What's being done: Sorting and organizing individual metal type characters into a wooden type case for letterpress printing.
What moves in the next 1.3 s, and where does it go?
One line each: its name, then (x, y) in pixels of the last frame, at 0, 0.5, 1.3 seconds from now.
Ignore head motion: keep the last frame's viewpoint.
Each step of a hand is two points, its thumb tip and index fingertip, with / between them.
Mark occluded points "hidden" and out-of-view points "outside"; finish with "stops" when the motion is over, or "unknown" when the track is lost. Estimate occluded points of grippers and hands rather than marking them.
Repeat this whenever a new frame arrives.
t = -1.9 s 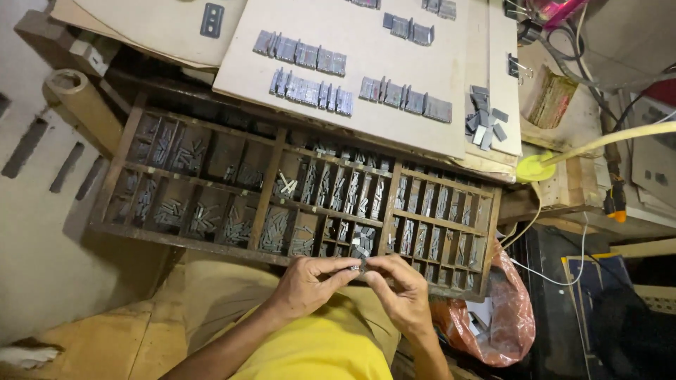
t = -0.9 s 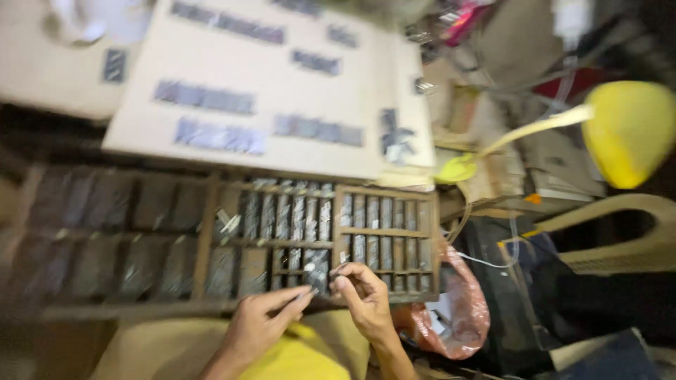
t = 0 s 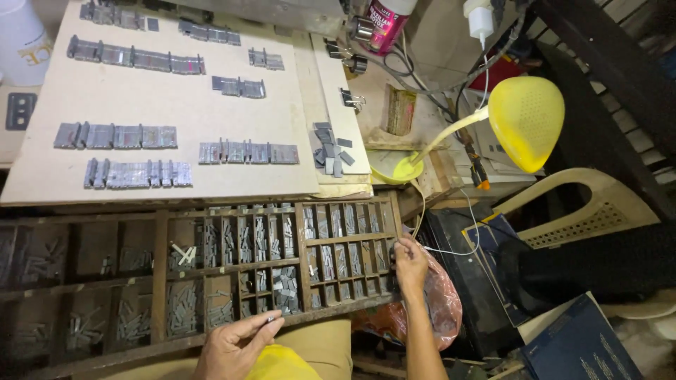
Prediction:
right hand: (398, 246)/(396, 241) (327, 279)/(323, 272) (315, 293)/(311, 292)

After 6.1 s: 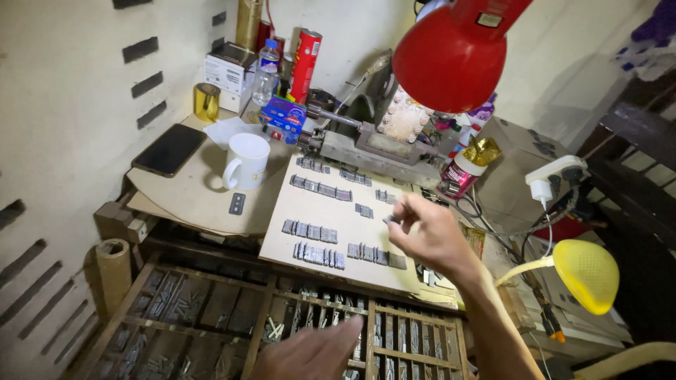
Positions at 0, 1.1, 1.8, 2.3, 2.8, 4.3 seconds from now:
short row of metal type: (391, 221) outside outside outside outside outside
left hand: outside/(365, 318) outside outside outside outside outside
right hand: (392, 231)/(396, 229) outside outside outside (391, 356)/(388, 357) (380, 336)/(379, 335)

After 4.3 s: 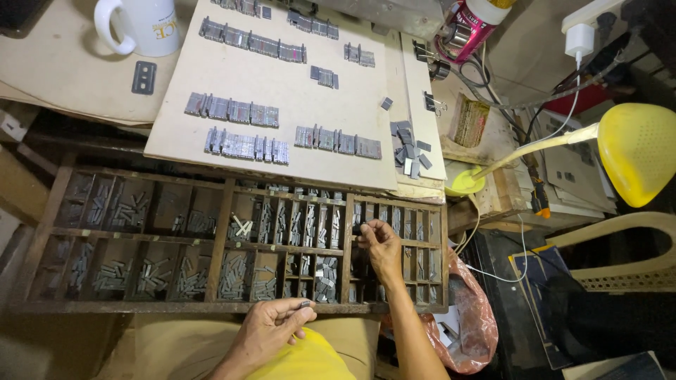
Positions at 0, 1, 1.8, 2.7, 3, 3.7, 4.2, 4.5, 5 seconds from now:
short row of metal type: (306, 305) (315, 305) (317, 312) (305, 301) (302, 300) (307, 304) (312, 309) (356, 325) (344, 324)
left hand: (310, 314)/(315, 304) (316, 313)/(319, 296) (315, 320)/(319, 300) (308, 310)/(313, 298) (304, 308)/(311, 298) (309, 313)/(316, 300) (317, 318)/(323, 305) (355, 333)/(370, 316) (350, 332)/(356, 319)
right hand: (366, 228)/(365, 227) (380, 197)/(378, 197) (320, 320)/(317, 308) (437, 233)/(435, 233) (445, 235)/(446, 233) (439, 283)/(439, 277) (419, 288)/(432, 273) (396, 303)/(413, 282) (398, 270)/(396, 266)

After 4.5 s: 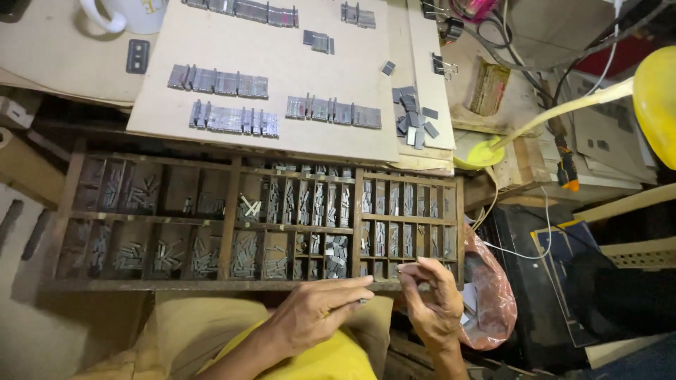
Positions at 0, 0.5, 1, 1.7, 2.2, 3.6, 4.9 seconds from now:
short row of metal type: (360, 301) (349, 300) (326, 279) (331, 288) (331, 284) (332, 283) hidden
left hand: (359, 309)/(374, 292) (354, 308)/(361, 295) (330, 285)/(338, 272) (327, 295)/(336, 274) (331, 293)/(339, 277) (331, 289)/(339, 274) (335, 300)/(339, 269)
right hand: (403, 280)/(421, 258) (408, 247)/(406, 242) (426, 188)/(425, 182) (333, 297)/(332, 281) (371, 282)/(368, 279) (387, 224)/(382, 217) (460, 204)/(457, 203)

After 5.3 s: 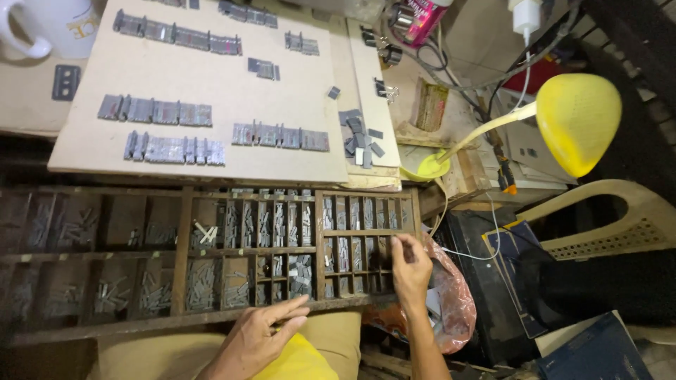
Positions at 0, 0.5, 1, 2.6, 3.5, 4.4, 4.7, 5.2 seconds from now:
short row of metal type: (267, 70) (267, 70) (267, 70) (285, 65) (279, 78) (288, 294) (295, 307) (297, 313)
left hand: (303, 322)/(307, 291) (303, 323)/(307, 293) (217, 291)/(218, 272) unknown
right hand: (397, 242)/(394, 238) (372, 277)/(395, 253) (394, 216)/(393, 213) (272, 79)/(279, 63) (285, 92)/(272, 64) (286, 303)/(290, 290) (303, 316)/(300, 301) (304, 320)/(302, 307)

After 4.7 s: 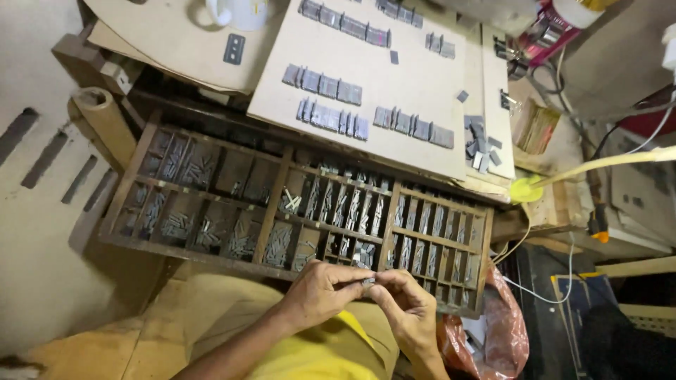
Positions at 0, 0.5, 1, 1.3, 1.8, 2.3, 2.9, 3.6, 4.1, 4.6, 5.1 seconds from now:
short row of metal type: (368, 282) (360, 291) (339, 277) (338, 280) (363, 296) (367, 308) (335, 290) (360, 290) (358, 294) (357, 293) (345, 286)
left hand: (369, 289)/(375, 275) (363, 294)/(374, 282) (355, 283)/(356, 275) (353, 284)/(353, 277) (373, 297)/(379, 286) (374, 309)/(383, 295) (349, 295)/(352, 290) (362, 295)/(369, 282) (357, 298)/(367, 284) (361, 296)/(366, 285) (356, 293)/(362, 280)
right hand: (375, 292)/(374, 277) (371, 297)/(371, 284) (405, 260)/(403, 266) (460, 209)/(460, 205) (420, 254)/(422, 253) (384, 287)/(399, 266) (457, 245)/(458, 242) (378, 296)/(374, 283) (366, 301)/(366, 287) (373, 292)/(373, 291) (424, 272)/(422, 268)

